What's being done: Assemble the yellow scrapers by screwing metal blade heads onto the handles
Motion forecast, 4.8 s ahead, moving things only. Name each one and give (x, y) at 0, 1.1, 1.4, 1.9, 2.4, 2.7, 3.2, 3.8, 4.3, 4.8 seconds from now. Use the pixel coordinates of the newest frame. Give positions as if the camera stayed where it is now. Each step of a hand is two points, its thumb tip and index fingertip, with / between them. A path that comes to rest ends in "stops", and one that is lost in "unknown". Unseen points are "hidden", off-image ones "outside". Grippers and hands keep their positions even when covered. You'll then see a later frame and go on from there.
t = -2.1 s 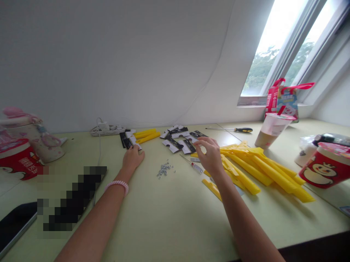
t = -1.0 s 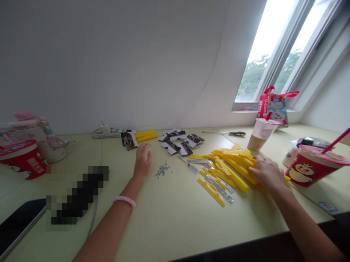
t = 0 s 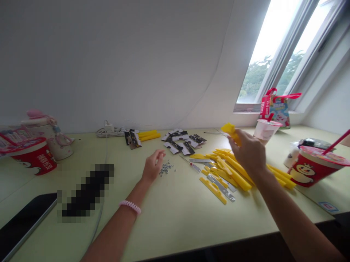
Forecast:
yellow scraper handle: (233, 134) (155, 176) (156, 182) (157, 187) (158, 188) (158, 189) (157, 188) (157, 190) (158, 192) (158, 195)
metal scraper blade: (200, 161) (200, 161) (194, 161) (189, 153) (186, 161) (185, 162) (183, 160) (183, 161) (175, 163) (175, 164)
left hand: (163, 156)/(166, 152) (152, 153)/(156, 156) (160, 155)/(165, 158) (168, 159)/(171, 163) (169, 162)/(173, 165) (169, 161)/(173, 165) (169, 161)/(173, 165) (172, 163)/(174, 166) (174, 164)/(177, 165) (173, 161)/(174, 164)
right hand: (231, 137)/(231, 131) (200, 161)/(198, 158) (200, 161)/(199, 161) (189, 152)/(191, 149) (185, 151)/(185, 151) (186, 150)/(187, 152) (185, 150)/(185, 156) (181, 157)/(178, 155) (174, 161)/(175, 161) (173, 162)/(176, 166)

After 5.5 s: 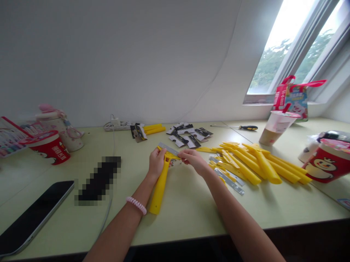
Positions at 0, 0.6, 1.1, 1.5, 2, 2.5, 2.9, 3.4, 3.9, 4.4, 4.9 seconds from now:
yellow scraper handle: (160, 183) (160, 182) (159, 182) (160, 182) (160, 183) (160, 183) (160, 183) (160, 184) (160, 184) (162, 187) (162, 189)
yellow blade clamp plate: (206, 149) (206, 149) (200, 150) (207, 141) (190, 147) (190, 149) (187, 146) (175, 150) (173, 151) (172, 153) (171, 156)
right hand: (178, 155)/(179, 158) (188, 148)/(185, 149) (207, 152)/(200, 147) (207, 142)/(203, 134) (189, 145)/(186, 138) (190, 146)/(188, 137) (188, 146)/(189, 144) (177, 152)/(177, 151) (175, 156)/(172, 156) (174, 158)/(171, 158) (174, 157)/(171, 159)

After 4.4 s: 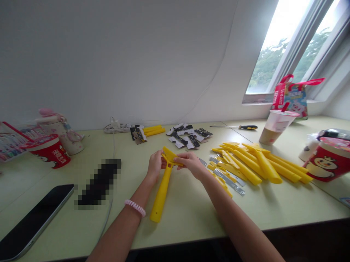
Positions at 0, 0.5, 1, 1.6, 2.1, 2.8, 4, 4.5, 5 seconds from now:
yellow blade clamp plate: (171, 155) (170, 158) (169, 158) (170, 159) (172, 158) (173, 154) (181, 160) (181, 161) (184, 165)
left hand: (163, 151)/(166, 154) (163, 154)/(168, 156) (162, 155)/(167, 156) (162, 153)/(166, 154) (168, 153)/(169, 154) (176, 155)/(177, 158) (181, 162)/(182, 165) (180, 162)/(180, 165) (184, 166)/(183, 174)
right hand: (173, 159)/(171, 160) (173, 159)/(171, 161) (174, 160)/(169, 155) (174, 160)/(171, 154) (177, 155)/(174, 151) (178, 156)/(178, 157) (183, 156)/(182, 160) (183, 157)/(181, 160) (178, 158)/(183, 162)

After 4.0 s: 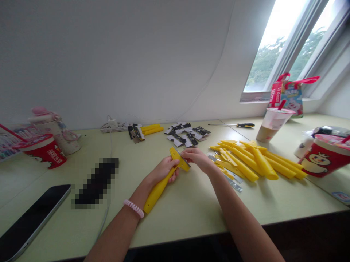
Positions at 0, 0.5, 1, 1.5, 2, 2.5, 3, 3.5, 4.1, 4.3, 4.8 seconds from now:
yellow scraper handle: (160, 186) (160, 186) (160, 189) (160, 188) (158, 180) (158, 180) (159, 185) (160, 189) (160, 190) (160, 189) (151, 180)
yellow blade clamp plate: (179, 159) (179, 159) (182, 163) (180, 162) (165, 151) (164, 151) (174, 157) (178, 161) (179, 163) (178, 160) (159, 151)
left hand: (180, 161)/(180, 164) (179, 160)/(178, 164) (182, 164)/(181, 172) (181, 163)/(180, 171) (167, 152)/(167, 155) (166, 153)/(166, 155) (175, 159)/(175, 162) (179, 162)/(179, 167) (179, 163)/(180, 168) (179, 162)/(179, 165) (160, 153)/(161, 155)
right hand: (181, 155)/(180, 158) (181, 155)/(180, 159) (177, 156)/(181, 160) (176, 155)/(176, 158) (202, 152)/(200, 153) (181, 162)/(180, 163) (182, 151)/(181, 152) (175, 156)/(175, 156) (175, 157)/(177, 155) (177, 152)/(177, 151) (180, 158)/(177, 157)

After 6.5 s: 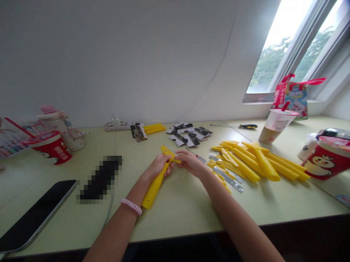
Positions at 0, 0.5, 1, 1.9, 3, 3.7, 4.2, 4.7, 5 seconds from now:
yellow scraper handle: (156, 183) (157, 184) (169, 162) (171, 160) (157, 162) (161, 170) (160, 170) (160, 167) (160, 166)
yellow blade clamp plate: (170, 154) (173, 155) (174, 155) (175, 152) (166, 137) (175, 144) (176, 146) (173, 144) (171, 142)
left hand: (172, 156)/(173, 159) (175, 157)/(176, 161) (172, 172)/(179, 161) (168, 170)/(180, 159) (165, 149)/(160, 138) (173, 158)/(172, 145) (174, 159)/(173, 147) (171, 155)/(169, 144) (169, 154)/(165, 144)
right hand: (176, 158)/(175, 154) (177, 157)/(177, 159) (179, 156)/(178, 157) (180, 154)/(178, 154) (178, 159)/(178, 160) (183, 150)/(183, 152) (182, 151)/(183, 153) (195, 151)/(195, 150) (199, 156)/(201, 157)

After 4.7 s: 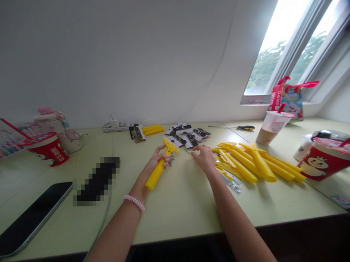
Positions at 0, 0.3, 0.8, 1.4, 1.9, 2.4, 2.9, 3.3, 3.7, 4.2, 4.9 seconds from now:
small clear and red screwdriver: (194, 155) (195, 158) (191, 147) (187, 148) (192, 148) (191, 150) (193, 149) (195, 149) (196, 149) (194, 150) (192, 151)
right hand: (193, 152)/(193, 151) (197, 157)/(199, 158) (193, 145)/(192, 145) (192, 146)/(191, 145) (194, 146)/(198, 153) (196, 145)/(195, 147) (195, 145)/(196, 148) (196, 145)/(197, 145) (197, 145)/(196, 145) (195, 146)/(195, 146) (195, 147)/(194, 148)

